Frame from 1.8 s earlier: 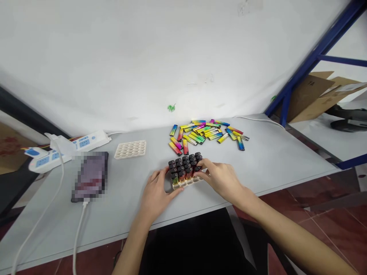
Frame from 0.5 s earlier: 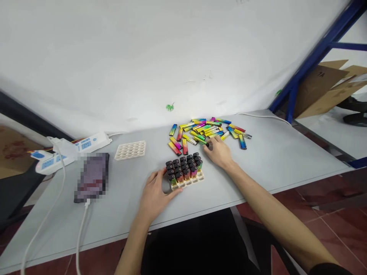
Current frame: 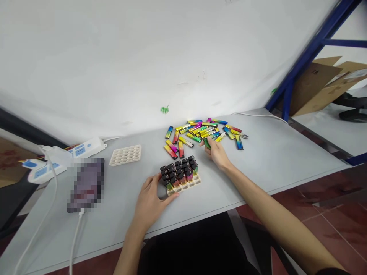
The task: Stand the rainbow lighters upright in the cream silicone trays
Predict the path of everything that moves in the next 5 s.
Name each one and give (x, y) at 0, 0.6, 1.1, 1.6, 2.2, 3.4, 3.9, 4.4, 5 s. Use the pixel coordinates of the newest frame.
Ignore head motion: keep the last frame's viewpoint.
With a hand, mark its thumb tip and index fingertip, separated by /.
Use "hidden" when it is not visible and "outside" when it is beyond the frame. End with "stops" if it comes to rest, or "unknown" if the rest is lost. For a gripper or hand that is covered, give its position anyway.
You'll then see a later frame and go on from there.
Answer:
green and yellow lighter: (207, 144) (210, 145) (210, 144) (208, 150) (204, 157) (195, 170) stops
orange and yellow lighter: (186, 141) (186, 141) (186, 141) (186, 141) (186, 141) (186, 141) (186, 141) (186, 141) (204, 138)
right hand: (208, 136)/(205, 146) (210, 134)/(212, 150) (209, 135)/(212, 150) unknown

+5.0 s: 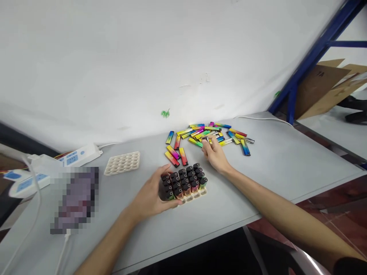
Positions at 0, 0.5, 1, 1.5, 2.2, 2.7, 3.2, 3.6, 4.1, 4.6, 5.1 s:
cream silicone tray filled with lighters: (185, 190) (185, 192) (184, 189) (183, 189) (190, 185) stops
orange and yellow lighter: (208, 144) (205, 147) (206, 151) (210, 151) (211, 150) (217, 156) (176, 194) stops
red and yellow lighter: (183, 157) (183, 157) (183, 157) (183, 157) (183, 157) (183, 157) (183, 157) (183, 157) (183, 157) (184, 156) (194, 156)
left hand: (179, 203)/(170, 167) (177, 203)/(169, 167) (176, 194)/(170, 168) (175, 206)/(173, 174) (181, 207)/(172, 179) (180, 205)/(174, 173) (180, 204)/(175, 172) (179, 204)/(174, 172) (178, 199)/(173, 171) (178, 198)/(173, 166) (179, 200)/(172, 165)
right hand: (203, 140)/(202, 143) (202, 141)/(204, 145) (207, 137)/(199, 152) (207, 140)/(213, 155) (209, 138)/(212, 154) (213, 157)/(216, 157) (178, 200)/(178, 193) (175, 197)/(181, 194) (187, 156)/(193, 161) (187, 159)/(186, 161) (196, 158)/(201, 156)

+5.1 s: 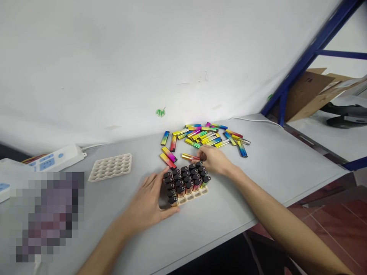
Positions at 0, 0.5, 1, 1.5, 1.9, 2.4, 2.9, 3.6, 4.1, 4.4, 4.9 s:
red and yellow lighter: (191, 157) (202, 149) (202, 149) (204, 152) (204, 151) (202, 149) (197, 189) (182, 196) stops
blue and yellow lighter: (242, 149) (242, 149) (242, 149) (242, 149) (242, 149) (242, 149) (242, 149) (242, 149) (246, 151) (247, 143) (211, 148)
left hand: (177, 206)/(169, 168) (176, 207)/(169, 168) (175, 206)/(169, 168) (174, 205)/(170, 170) (174, 206)/(170, 169) (176, 209)/(171, 169) (181, 208)/(170, 165) (182, 199)/(171, 164) stops
right hand: (194, 160)/(199, 158) (199, 142)/(201, 147) (198, 141)/(197, 148) (201, 141)/(207, 156) (202, 139)/(207, 156) (203, 139)/(200, 153) (203, 193)/(204, 178) (187, 200)/(188, 195) (246, 154)/(250, 156) (246, 141)/(248, 140) (211, 141)/(205, 150)

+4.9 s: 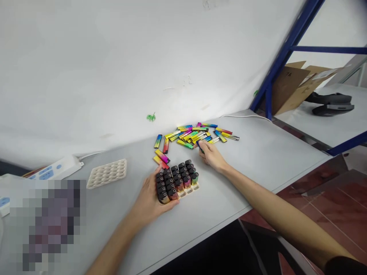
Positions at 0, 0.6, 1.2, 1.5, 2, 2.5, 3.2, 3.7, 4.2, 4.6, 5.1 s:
blue and yellow lighter: (201, 147) (208, 149) (208, 151) (202, 152) (208, 174) (181, 187) (181, 189) stops
blue and yellow lighter: (220, 136) (220, 136) (220, 136) (220, 136) (220, 136) (220, 136) (220, 136) (223, 136) (208, 134) (205, 146) (207, 151)
right hand: (199, 141)/(196, 150) (207, 141)/(211, 153) (206, 141)/(210, 154) (202, 142)/(199, 156) (209, 169)/(210, 160) (179, 192)/(183, 184) (184, 195)/(184, 188) (227, 141)/(231, 140) (207, 135)/(205, 131) (204, 138)/(204, 143) (203, 139)/(208, 156)

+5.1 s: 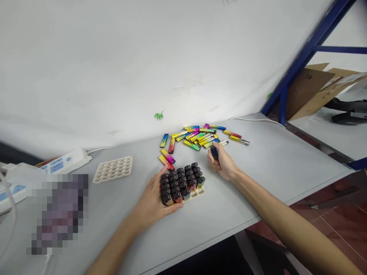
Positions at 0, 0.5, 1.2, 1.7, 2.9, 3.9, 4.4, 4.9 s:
blue and yellow lighter: (214, 154) (211, 155) (213, 153) (210, 153) (194, 190) stops
orange and yellow lighter: (223, 143) (223, 143) (223, 143) (223, 143) (223, 143) (230, 142) (220, 152) (219, 154)
right hand: (212, 141)/(215, 159) (208, 145)/(209, 150) (212, 141)/(215, 160) (210, 143)/(204, 157) (210, 153)/(209, 154) (228, 147)/(229, 141) (219, 138)/(213, 152) (217, 142)/(222, 159)

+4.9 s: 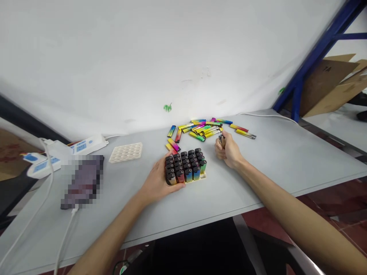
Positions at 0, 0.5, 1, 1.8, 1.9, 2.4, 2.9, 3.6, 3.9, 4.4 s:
cream silicone tray filled with lighters: (186, 173) (186, 171) (186, 174) (186, 174) (186, 175) (182, 177) (147, 165) (130, 152) stops
empty cream silicone tray: (126, 152) (126, 152) (126, 152) (126, 152) (126, 152) (127, 156) (124, 204) (183, 181) (188, 176) (188, 167)
orange and yellow lighter: (222, 142) (222, 148) (213, 170) (204, 171) (204, 171) hidden hidden hidden hidden hidden
red and yellow lighter: (171, 149) (171, 149) (171, 149) hidden hidden hidden hidden hidden (184, 150) (205, 142)
left hand: (183, 183)/(174, 153) (185, 186)/(173, 152) (184, 188)/(171, 151) (184, 187)/(172, 154) (183, 190)/(171, 154) (144, 164)/(142, 159) (138, 218)/(140, 214) (204, 192)/(199, 187) (213, 182)/(203, 173) (200, 173)/(201, 168)
right hand: (221, 132)/(225, 147) (224, 138)/(215, 149) (212, 170)/(216, 165) (201, 178)/(207, 156) (198, 183)/(202, 146) (183, 186)/(187, 155) (145, 172)/(159, 151) (158, 149)/(161, 145) (190, 155)/(186, 151) (201, 130)/(201, 131)

